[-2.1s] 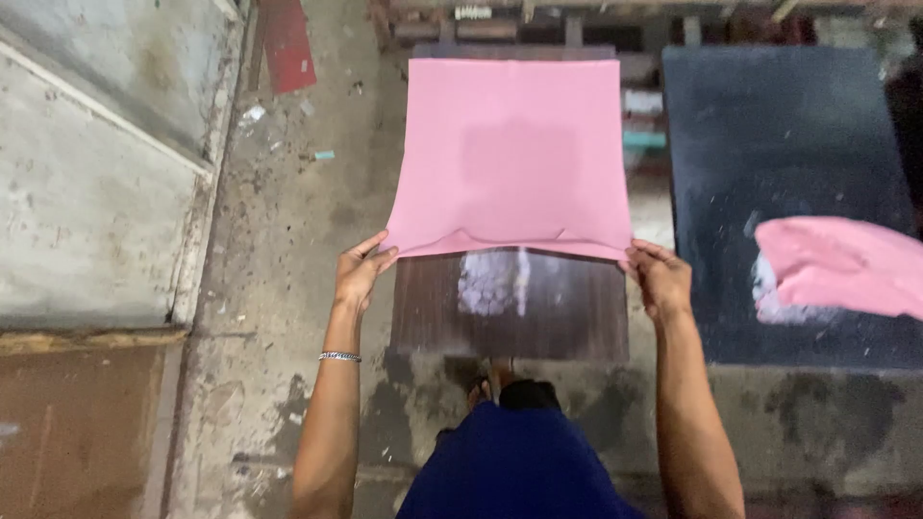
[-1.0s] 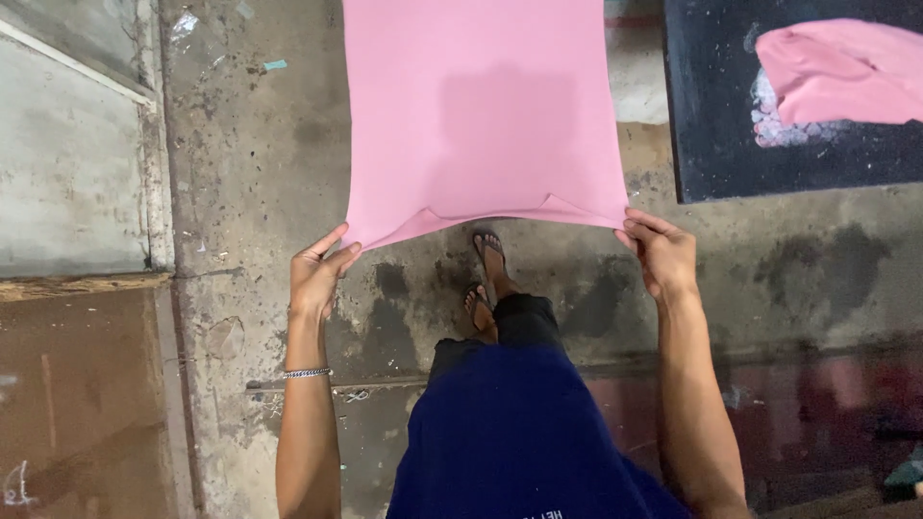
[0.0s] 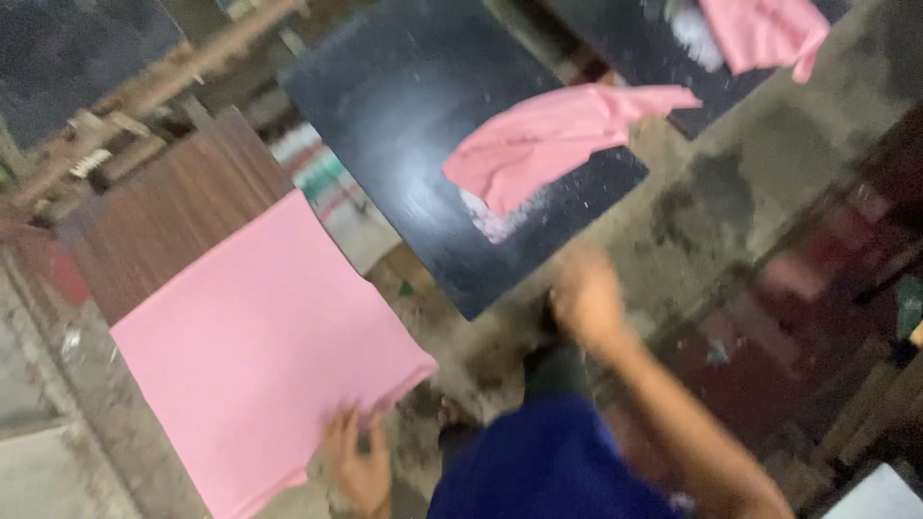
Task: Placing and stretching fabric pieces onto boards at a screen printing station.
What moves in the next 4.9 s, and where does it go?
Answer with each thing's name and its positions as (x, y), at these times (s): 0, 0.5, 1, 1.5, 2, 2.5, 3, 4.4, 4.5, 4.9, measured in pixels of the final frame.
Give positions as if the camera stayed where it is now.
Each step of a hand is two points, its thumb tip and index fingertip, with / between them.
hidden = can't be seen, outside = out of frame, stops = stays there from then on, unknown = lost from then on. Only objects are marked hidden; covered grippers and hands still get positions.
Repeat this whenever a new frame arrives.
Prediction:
pink fabric piece: (548, 137) (535, 149) (558, 216) (589, 252) (564, 352) (497, 225) (537, 229) (414, 68) (423, 86) (468, 131)
left hand: (381, 416)/(364, 402) (622, 129)/(612, 148) (595, 231)/(588, 233) (606, 324)/(580, 307) (516, 339)/(579, 322) (524, 195)/(520, 168) (607, 281)/(566, 286) (377, 188)/(356, 183) (398, 211)/(376, 208) (450, 275)/(423, 269)
right hand: (562, 283)/(551, 256) (644, 144)/(653, 150) (631, 159)/(609, 179) (719, 248)/(718, 244) (702, 321)/(686, 270) (600, 221)/(619, 215) (653, 178)/(662, 202) (555, 42)/(554, 48) (570, 66)/(568, 73) (632, 123)/(628, 128)

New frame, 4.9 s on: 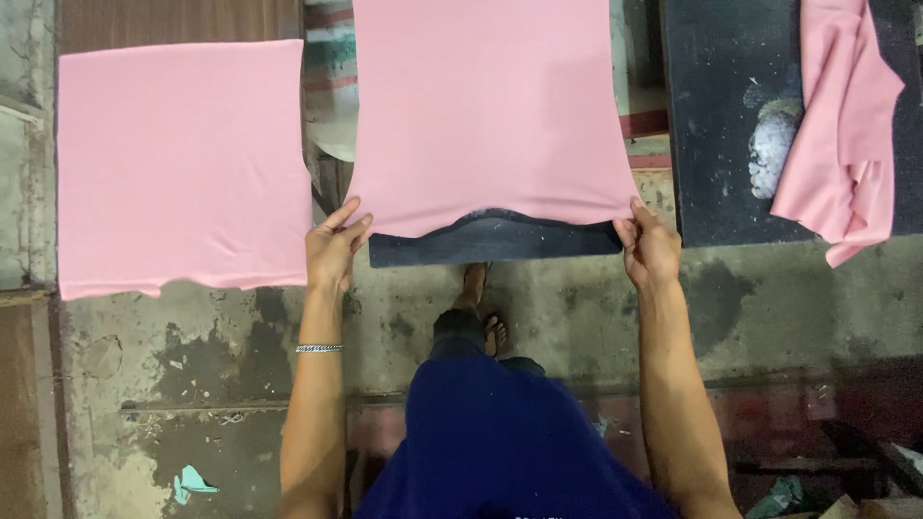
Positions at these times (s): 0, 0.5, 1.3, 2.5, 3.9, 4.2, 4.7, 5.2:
pink fabric piece: (487, 101) (492, 154) (467, 148) stops
pink fabric piece: (844, 130) (844, 130) (844, 130) (885, 132) outside outside (816, 42) (827, 123)
left hand: (370, 216)/(354, 194) (372, 275)/(354, 254) (473, 169)/(449, 132) (822, 155)/(808, 150) outside outside (693, 150)/(671, 136) (707, 236)/(685, 220)
right hand: (634, 201)/(631, 203) (642, 251)/(638, 252) (507, 159)/(532, 120) outside outside outside outside outside

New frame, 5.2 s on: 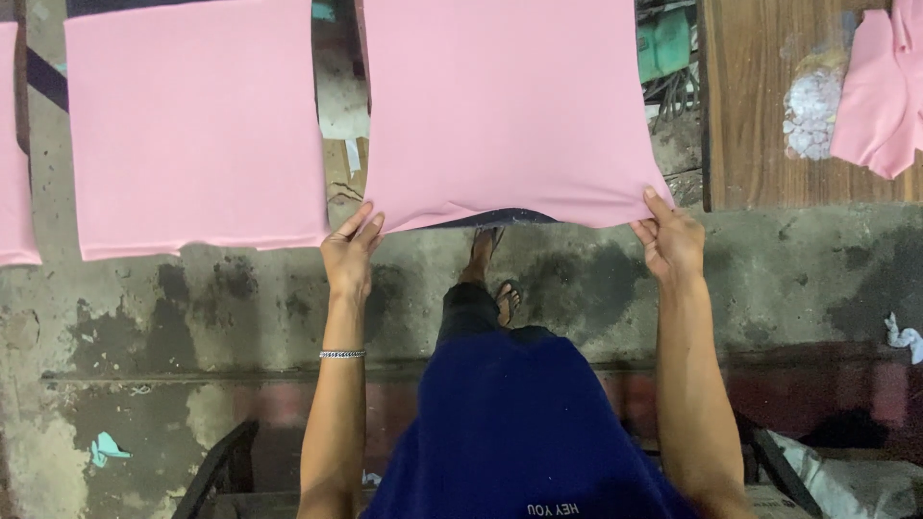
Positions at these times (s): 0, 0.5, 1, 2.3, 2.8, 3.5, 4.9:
pink fabric piece: (505, 101) (508, 119) (503, 91) (493, 59) (501, 70) (522, 94) (522, 94)
pink fabric piece: (883, 89) (883, 89) (883, 89) (883, 89) (883, 89) (883, 89) (900, 68)
left hand: (382, 217)/(368, 200) (387, 241)/(373, 227) (410, 194)/(403, 179) outside outside (473, 46)/(442, 17) outside/(893, 51)
right hand: (647, 185)/(647, 199) (643, 217)/(638, 230) (603, 187)/(628, 165) outside outside (531, 36)/outside (887, 133)/(900, 125)

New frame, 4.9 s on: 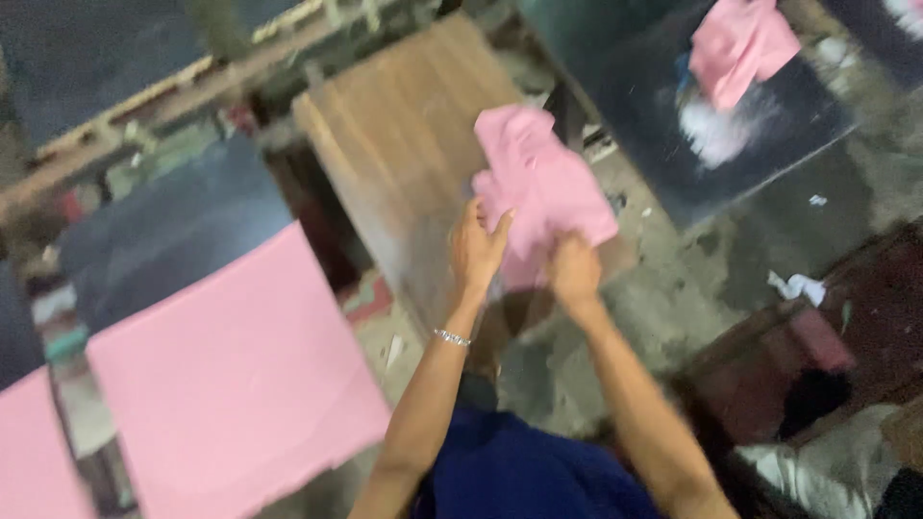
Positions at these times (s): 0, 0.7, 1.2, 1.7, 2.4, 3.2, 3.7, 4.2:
pink fabric piece: (537, 187) (558, 172) (536, 73) outside (362, 128) (364, 138) (358, 80) (402, 24)
left hand: (513, 217)/(488, 210) (534, 68)/(548, 80) (344, 155)/(351, 156) (217, 57)/(226, 64) (388, 237)/(387, 238) (343, 308)/(341, 304) (146, 65)/(123, 55) (263, 104)/(250, 94)
right hand: (536, 252)/(548, 238) (546, 125)/(512, 75) outside outside (426, 79)/(441, 69) (434, 38)/(441, 41) unknown

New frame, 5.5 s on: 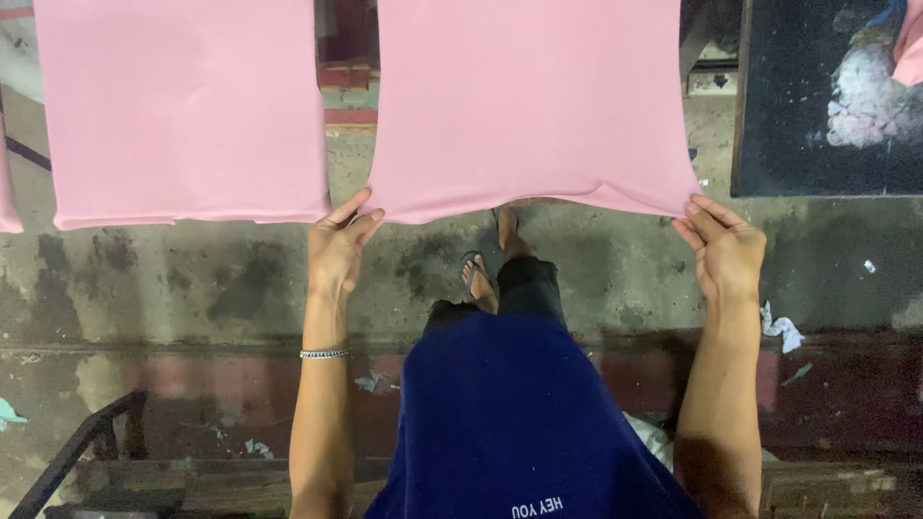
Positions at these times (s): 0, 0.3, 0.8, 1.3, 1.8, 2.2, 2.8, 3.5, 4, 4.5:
pink fabric piece: (531, 94) (530, 106) (525, 62) (522, 58) (517, 82) stops
pink fabric piece: (910, 46) (910, 46) (910, 46) (910, 46) (910, 46) (910, 46) (910, 46) outside outside outside
left hand: (378, 217)/(366, 190) (392, 223)/(381, 201) outside outside (512, 27)/outside (534, 145)/(503, 109) (755, 114)/(735, 93) outside outside outside
right hand: (686, 208)/(690, 200) (674, 218)/(678, 211) outside outside (554, 19)/outside (556, 194)/(566, 140) (891, 111)/outside outside outside outside

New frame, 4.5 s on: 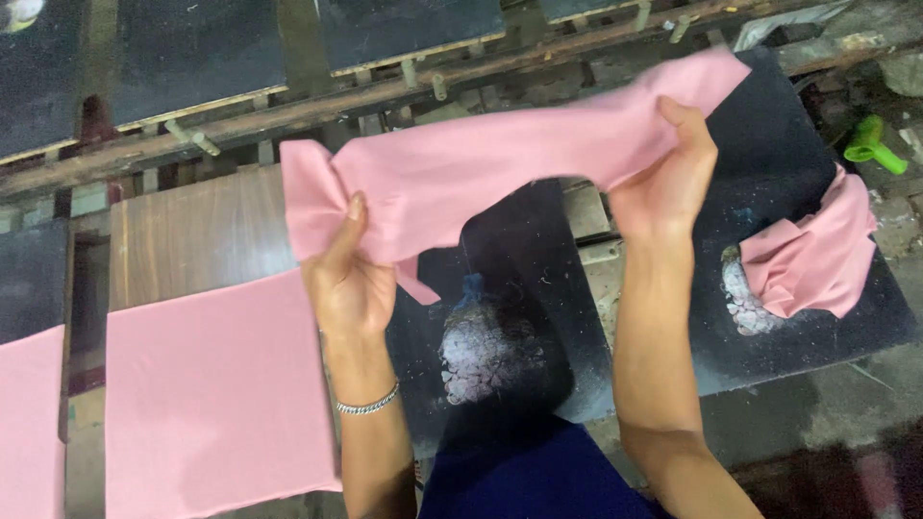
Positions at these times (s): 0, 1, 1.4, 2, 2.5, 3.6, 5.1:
pink fabric piece: (498, 161) (417, 103) (454, 212) (471, 301) (483, 356) (480, 326) (640, 362)
left hand: (363, 208)/(342, 175) (291, 143)/(235, 119) (372, 299)/(357, 285) (386, 413)/(367, 392) (398, 474)/(378, 449) (369, 272)/(357, 270) (812, 361)/(808, 349)
right hand: (662, 108)/(655, 86) (590, 84)/(579, 84) (576, 255)/(578, 265) (606, 365)/(610, 372) (632, 422)/(634, 433) (562, 216)/(566, 216) (874, 259)/(878, 274)

